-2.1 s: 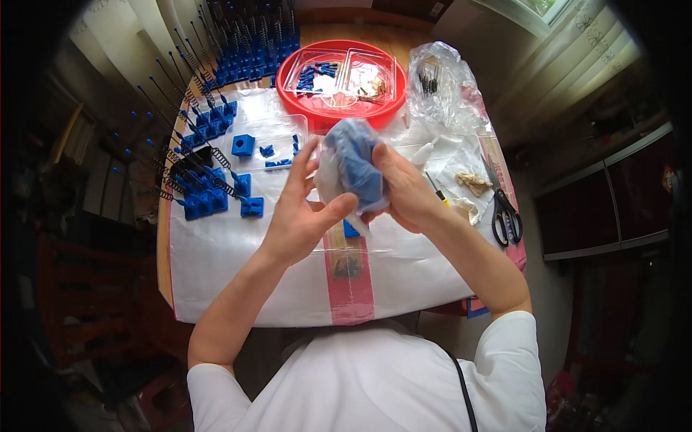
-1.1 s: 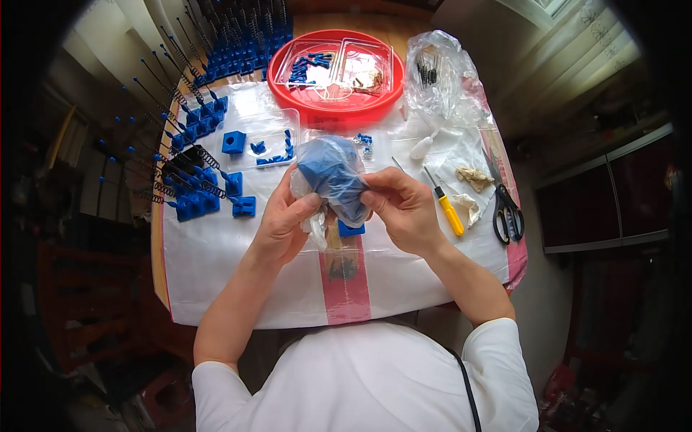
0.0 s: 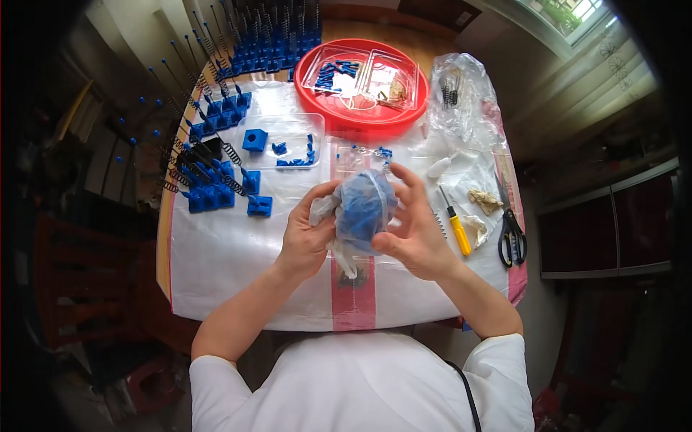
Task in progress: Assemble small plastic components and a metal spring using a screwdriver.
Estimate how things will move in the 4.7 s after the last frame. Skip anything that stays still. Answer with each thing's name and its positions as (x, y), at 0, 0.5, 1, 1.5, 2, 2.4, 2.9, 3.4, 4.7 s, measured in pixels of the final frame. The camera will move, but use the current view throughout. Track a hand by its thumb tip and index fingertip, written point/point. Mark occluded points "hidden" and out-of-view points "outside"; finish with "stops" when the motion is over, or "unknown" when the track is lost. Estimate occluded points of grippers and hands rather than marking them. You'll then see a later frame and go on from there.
plastic bag of blue parts: (362, 211) (351, 193) (431, 11) (415, 44) (421, 52) stops
blue square base bracket: (365, 236) (365, 236) (365, 236) (365, 236) (365, 236) (365, 236) (376, 239) (431, 235) (359, 216)
left hand: (343, 214)/(342, 180) (302, 218)/(330, 162) (333, 220)/(329, 179) (339, 230)/(334, 191) (277, 197)/(255, 155) (299, 248)/(297, 214) (316, 249)/(318, 223) (291, 257)/(296, 229) (353, 224)/(350, 197)
right hand: (371, 242)/(388, 174) (360, 223)/(360, 142) (429, 9)/outside (413, 36)/(417, 32) (507, 32)/(504, 17) (397, 249)/(395, 215) (375, 242)/(380, 224) (424, 236)/(426, 221) (366, 210)/(359, 203)

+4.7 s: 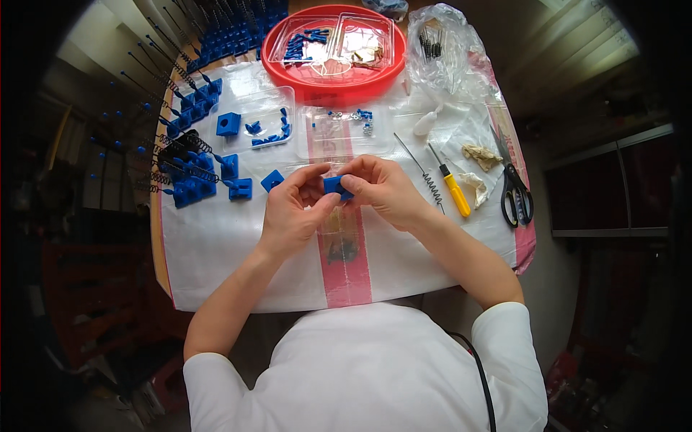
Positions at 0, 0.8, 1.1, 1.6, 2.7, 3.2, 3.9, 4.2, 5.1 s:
blue square base bracket: (337, 187) (336, 185) (338, 189) (334, 184) (334, 193) (333, 196) (312, 188) (320, 190) (339, 198)
left hand: (334, 196)/(329, 167) (333, 198)/(329, 187) (333, 202)/(330, 193) (323, 191)/(319, 177) (336, 201)/(337, 189) (336, 204)/(338, 191) (311, 200)/(321, 162) (318, 195)/(332, 166) (339, 199)/(342, 175)
right hand: (346, 179)/(339, 173) (345, 192)/(347, 179) (344, 197)/(349, 188) (344, 195)/(343, 178) (348, 200)/(346, 191) (347, 202)/(346, 195) (344, 208)/(344, 191) (348, 202)/(353, 193) (359, 51)/(360, 47)

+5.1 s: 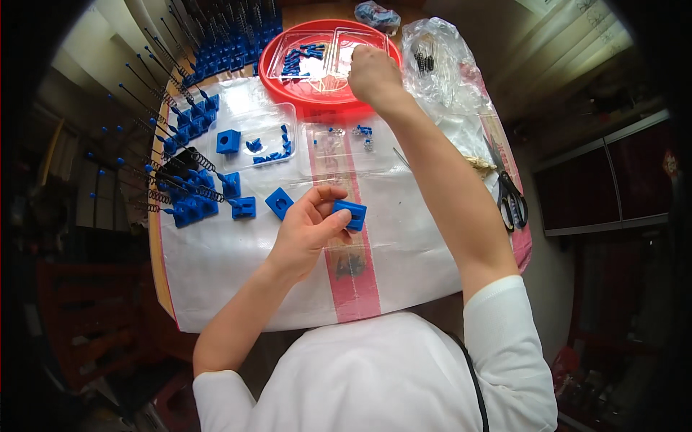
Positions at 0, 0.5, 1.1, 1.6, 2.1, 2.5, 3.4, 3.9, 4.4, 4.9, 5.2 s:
blue square base bracket: (348, 215) (338, 204) (330, 200) (342, 202) (347, 210) (347, 210) (352, 211) (354, 204) (350, 200) stops
small blue plastic stem: hidden hidden hidden hidden hidden hidden hidden hidden (351, 88) (339, 195) (341, 195)
left hand: (347, 215)/(348, 192) (344, 218)/(338, 192) (334, 207)/(332, 181) (343, 214)/(339, 186) (346, 221)/(343, 191) (341, 222)/(340, 192) (309, 66)/(318, 51) (310, 59)/(312, 52) (351, 99)/(352, 86) (339, 200)/(338, 190) (339, 199)/(342, 188)
right hand: (359, 67)/(359, 63) (359, 66)/(362, 61) (339, 70)/(339, 68) (368, 202)/(364, 194) (367, 215)/(362, 207) (367, 222)/(354, 208) (368, 224)/(358, 209) (371, 216)/(362, 202) (360, 211)/(364, 204) (363, 210)/(365, 204) (367, 208)/(365, 201)

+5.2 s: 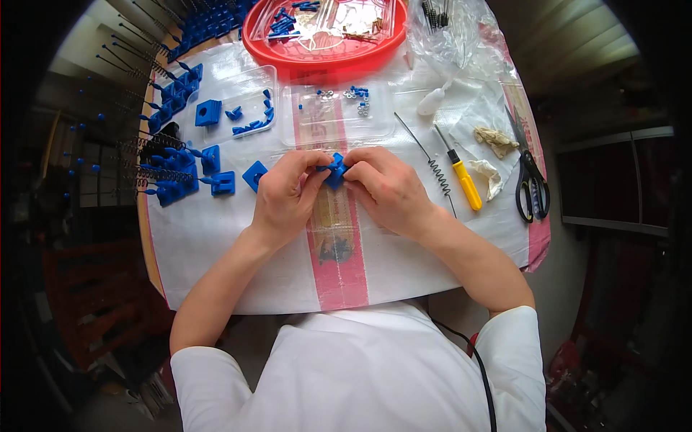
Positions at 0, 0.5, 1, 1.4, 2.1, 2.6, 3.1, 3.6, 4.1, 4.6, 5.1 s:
blue square base bracket: (335, 171) (331, 175) (329, 170) (327, 168) (328, 167) (328, 169) (328, 174) (334, 172) (333, 178) (336, 182) (338, 189)
small blue plastic stem: (325, 168) (322, 173) (321, 171) (320, 170) (319, 169) (321, 172) (315, 167) (322, 181) (326, 197) (337, 204) (335, 202)
left hand: (323, 173)/(326, 160) (318, 178)/(321, 165) (317, 175)/(318, 165) (316, 172)/(318, 161) (316, 172)/(318, 161) (314, 175)/(319, 164) (318, 175)/(322, 158) (324, 183)/(324, 161) (327, 194)/(323, 166) (332, 199)/(323, 160) (329, 200)/(330, 157)
right hand: (356, 182)/(353, 175) (356, 191)/(350, 179) (347, 189)/(347, 179) (345, 189)/(346, 177) (342, 186)/(344, 176) (346, 177)/(347, 170) (344, 174)/(351, 165) (349, 174)/(356, 170) (347, 183)/(355, 178) (353, 186)/(356, 177) (350, 195)/(346, 176)

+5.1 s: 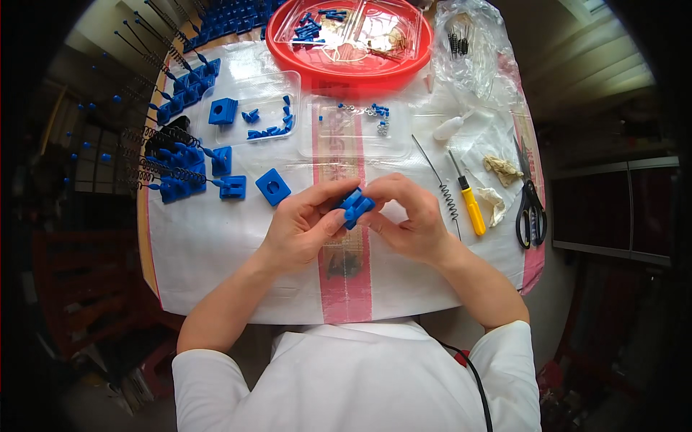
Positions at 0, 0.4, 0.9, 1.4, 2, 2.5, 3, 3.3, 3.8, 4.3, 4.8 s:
blue square base bracket: (356, 206) (355, 189) (351, 183) (352, 183) (354, 180) (350, 190) (348, 203) (350, 206) (350, 218) (342, 204) (331, 184)
small brass screw: hidden hidden hidden hidden hidden hidden hidden hidden hidden (359, 204) (343, 180)
small blue plastic stem: (351, 219) (345, 204) (340, 195) (340, 195) (342, 193) (340, 204) (338, 217) (338, 221) (344, 238) (345, 224) (331, 199)
left hand: (346, 216)/(349, 173) (332, 203)/(328, 172) (340, 114)/(348, 99) (343, 106)/(340, 102) (344, 101)/(347, 99) (325, 176)/(331, 171) (330, 189)/(334, 185) (340, 201)/(346, 194) (340, 220)/(349, 204) (332, 202)/(356, 177) (311, 179)/(337, 153)
right hand: (366, 213)/(367, 195) (368, 206)/(364, 189) (366, 195)/(360, 183) (364, 201)/(362, 183) (365, 200)/(363, 181) (366, 205)/(363, 188) (365, 214)/(360, 199) (365, 217)/(359, 202) (366, 226)/(359, 214) (365, 208)/(369, 191) (456, 186)/(469, 167)

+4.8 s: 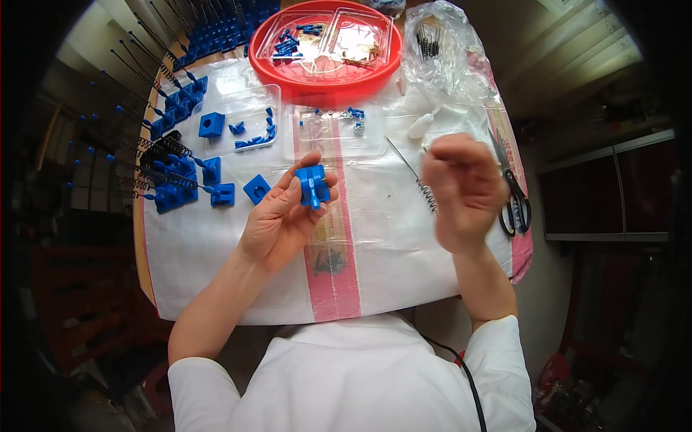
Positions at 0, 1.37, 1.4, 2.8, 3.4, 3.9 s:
small brass screw: (323, 180) (313, 187) (312, 188) (314, 189) stops
small blue plastic stem: (314, 199) (303, 206) (302, 207) (305, 207) stops
yellow-handled screwdriver: hidden (391, 173) (389, 174) (379, 185) stops
left hand: (294, 180)/(317, 156) (291, 187)/(309, 164) stops
right hand: (422, 170)/(433, 152) (404, 183)/(412, 158) (402, 184)/(410, 160) (396, 187)/(405, 178) (397, 190)/(404, 177) (397, 181)/(406, 173)

